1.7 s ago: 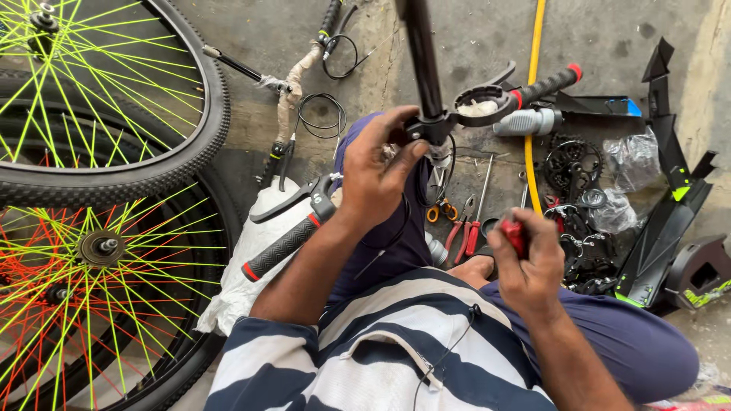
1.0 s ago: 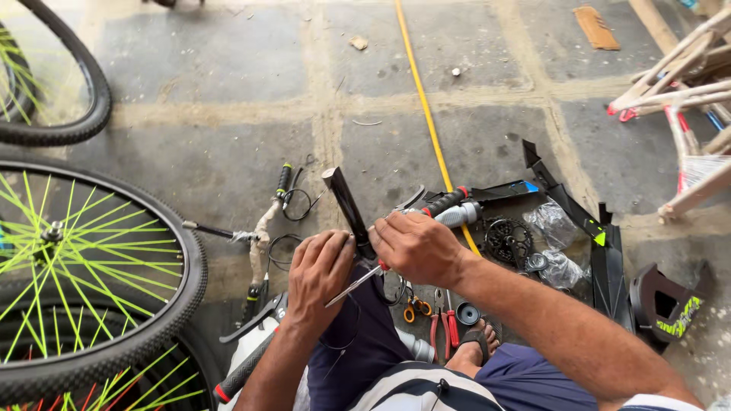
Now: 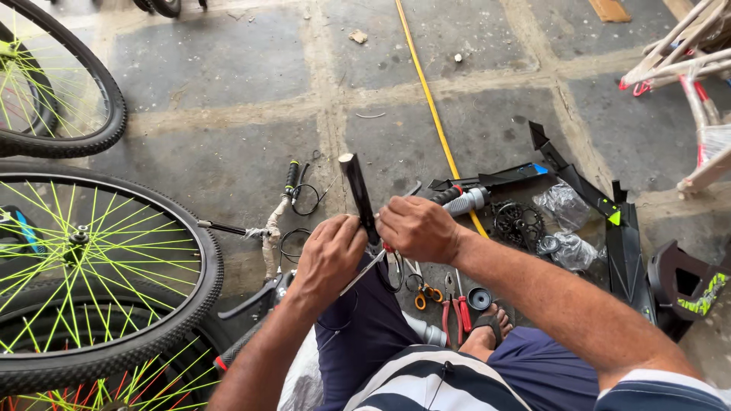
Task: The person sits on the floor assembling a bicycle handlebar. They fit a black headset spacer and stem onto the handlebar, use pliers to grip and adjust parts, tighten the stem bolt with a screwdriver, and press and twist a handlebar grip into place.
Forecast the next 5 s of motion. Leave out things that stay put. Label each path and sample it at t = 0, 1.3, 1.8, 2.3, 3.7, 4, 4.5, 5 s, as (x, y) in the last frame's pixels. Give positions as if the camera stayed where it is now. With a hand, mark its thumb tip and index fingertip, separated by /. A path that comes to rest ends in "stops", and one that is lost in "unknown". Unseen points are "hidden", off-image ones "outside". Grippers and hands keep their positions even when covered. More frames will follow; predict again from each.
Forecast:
handlebar with red-trimmed grips: (360, 245) (355, 242) (356, 241) (356, 242) (353, 243) (352, 250) (293, 213) hidden
short red-handled screwdriver: (377, 257) (450, 302) (444, 304) (443, 317) (445, 311) (481, 289) (448, 314) (450, 342)
left hand: (358, 250)/(362, 230) (397, 256)/(377, 242) (399, 261)/(384, 248) (398, 265)/(382, 251) (396, 264)/(382, 251) (371, 252)/(355, 241) (281, 193)/(278, 191) unknown
right hand: (388, 233)/(384, 223) (445, 308)/(442, 287) (443, 315)/(443, 288) (446, 318)/(444, 301) (437, 323)/(439, 302) (469, 305)/(471, 282) (427, 300)/(427, 283) (425, 306)/(426, 288)

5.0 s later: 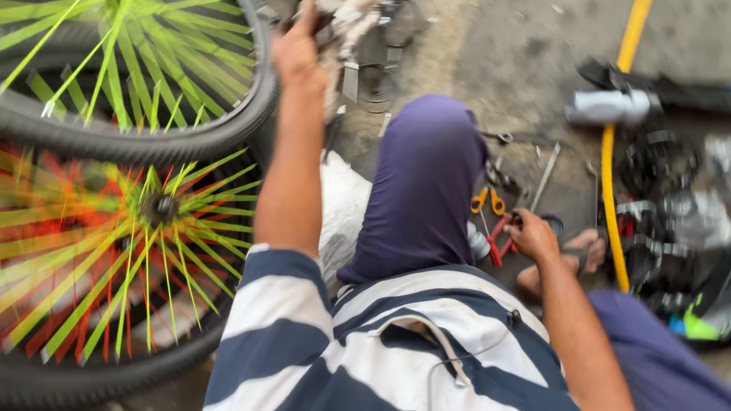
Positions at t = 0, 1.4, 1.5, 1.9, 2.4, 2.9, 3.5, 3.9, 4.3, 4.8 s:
handlebar with green-trimmed grips: (344, 65) (344, 65) (344, 65) (344, 65) (344, 65) (340, 33) outside (431, 25) (563, 86) (590, 136)
right hand: (489, 214)/(500, 194) (519, 219)/(530, 216) (529, 216)/(542, 214) (511, 198)/(521, 196) (495, 190)/(508, 183) (503, 194)/(514, 190) (518, 180)/(530, 168) (501, 175)/(514, 160) (540, 158)/(572, 133) (502, 168)/(519, 156)

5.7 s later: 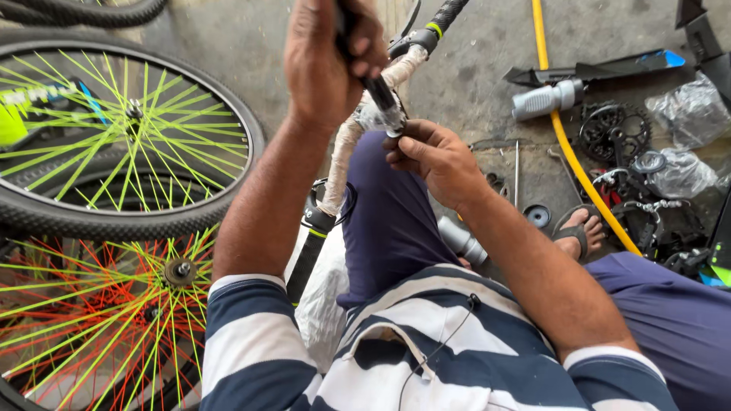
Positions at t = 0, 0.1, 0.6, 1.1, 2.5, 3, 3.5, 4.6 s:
handlebar with green-trimmed grips: (368, 112) (372, 125) (380, 148) (379, 144) (376, 114) (380, 122) (376, 140) (383, 121)
left hand: outside/(357, 22) (334, 16)/(376, 47) (380, 108)/(399, 101) (364, 118)/(385, 105) (360, 67)/(382, 63) (328, 111)/(347, 100) (285, 137)/(311, 124) (370, 132)/(371, 118)
right hand: (409, 139)/(396, 131) (412, 142)/(395, 143) (411, 150)/(398, 157) (410, 159)/(390, 159) outside (520, 169)/(502, 150) (508, 161)/(522, 136) (522, 86)/(526, 64)

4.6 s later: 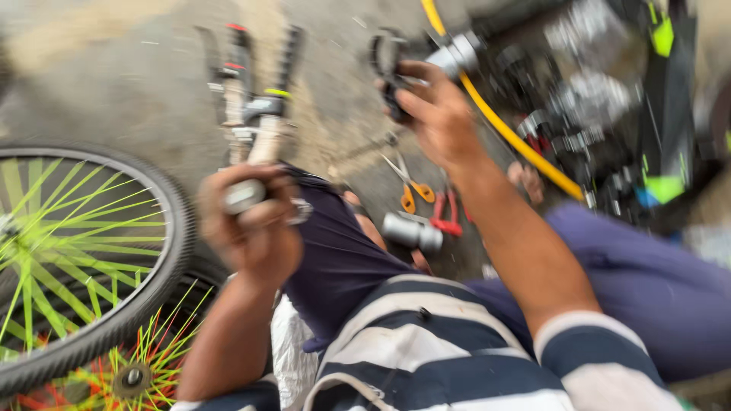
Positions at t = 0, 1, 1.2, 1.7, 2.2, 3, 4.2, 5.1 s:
handlebar with green-trimmed grips: (263, 194) (224, 210) (222, 209) (235, 212) (228, 216) (240, 213) (266, 195) (267, 184)
black plastic ring clamp holder: (391, 71) (273, 83) (256, 85) (272, 91) (212, 145) (228, 148) (313, 169) (314, 185)
left hand: (251, 214)/(248, 196) (283, 150)/(272, 134) (270, 150)/(263, 137) (281, 150)/(276, 136) (294, 160)/(279, 132) (308, 158)/(279, 122) (331, 226)/(321, 195) (337, 236)/(335, 209)
right hand: (403, 94)/(401, 67) (307, 118)/(295, 77) (298, 135)/(284, 88) (319, 144)/(299, 97) (296, 180)/(264, 145) (271, 210)/(237, 150) (390, 142)/(393, 127) (395, 144)/(396, 134)

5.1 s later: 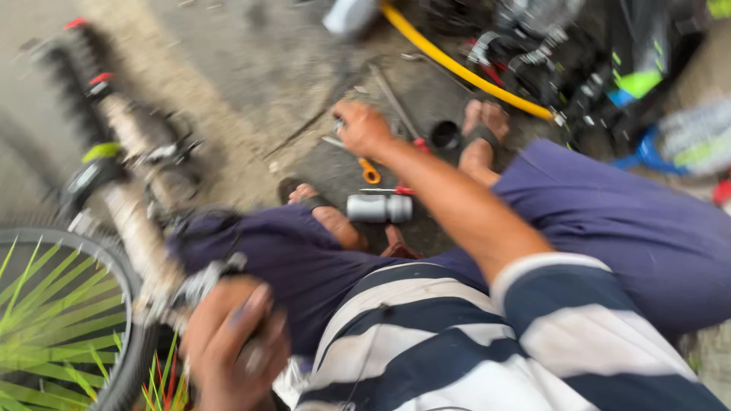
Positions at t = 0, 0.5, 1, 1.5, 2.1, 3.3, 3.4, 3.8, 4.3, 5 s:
handlebar with green-trimmed grips: (166, 297) (167, 313) (168, 303) (162, 314) (157, 326) (148, 327) (149, 326) (161, 311) (168, 301) (200, 253)
black plastic ring clamp holder: (228, 265) (207, 262) (205, 257) (201, 267) (196, 280) (192, 279) (190, 275) (200, 262) (208, 251) (249, 215)
black spacer ring: (340, 121) (310, 288) (328, 282) (339, 276) (361, 258) (337, 234) (329, 234) (330, 207) hidden hidden
left hand: (279, 306)/(262, 292) (329, 242)/(277, 222) (331, 241)/(281, 222) (347, 282)/(296, 266) (369, 328)/(302, 272) (337, 264)/(292, 246) (332, 256)/(294, 242) (328, 228)/(298, 223) (365, 244)/(312, 209) (363, 229)/(352, 215)
right hand: (327, 125)/(324, 111) (324, 295)/(285, 277) (333, 292)/(321, 279) (350, 304)/(336, 258) (375, 266)/(366, 251) (350, 242)/(344, 231) (339, 245)/(337, 230) (330, 215)/(356, 211) (275, 279)/(252, 221) (301, 339)/(284, 249)

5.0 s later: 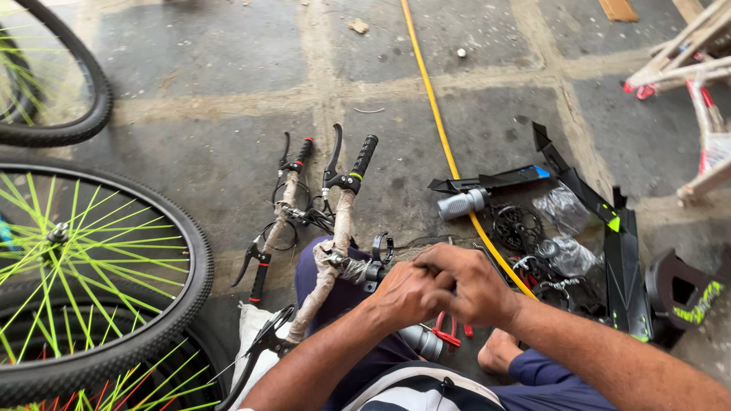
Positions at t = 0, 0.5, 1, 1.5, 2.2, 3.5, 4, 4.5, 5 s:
handlebar with green-trimmed grips: (333, 259) (332, 262) (330, 263) (334, 256) (334, 256) (330, 224) (346, 225) (307, 232) (286, 254)
black plastic ring clamp holder: (380, 253) (380, 256) (381, 257) (384, 248) hidden (362, 247) (364, 253) hidden hidden
black spacer ring: hidden hidden hidden hidden hidden (386, 243) (397, 262) (444, 201) (361, 227)
left hand: (446, 299)/(445, 285) (443, 309)/(444, 291) (443, 317)/(443, 304) (437, 285)/(437, 266) (437, 265)/(420, 248) (311, 290)/(310, 277) (342, 247)/(343, 239) (373, 240)/(358, 215) (368, 240)/(354, 214)
right hand: (424, 303)/(421, 263) (416, 304)/(429, 274) (419, 312)/(429, 278) (413, 285)/(415, 240) (504, 234)/(480, 195) (395, 268)/(387, 250) (390, 269)/(391, 265) (437, 205)/(447, 193) (353, 249)/(359, 207)

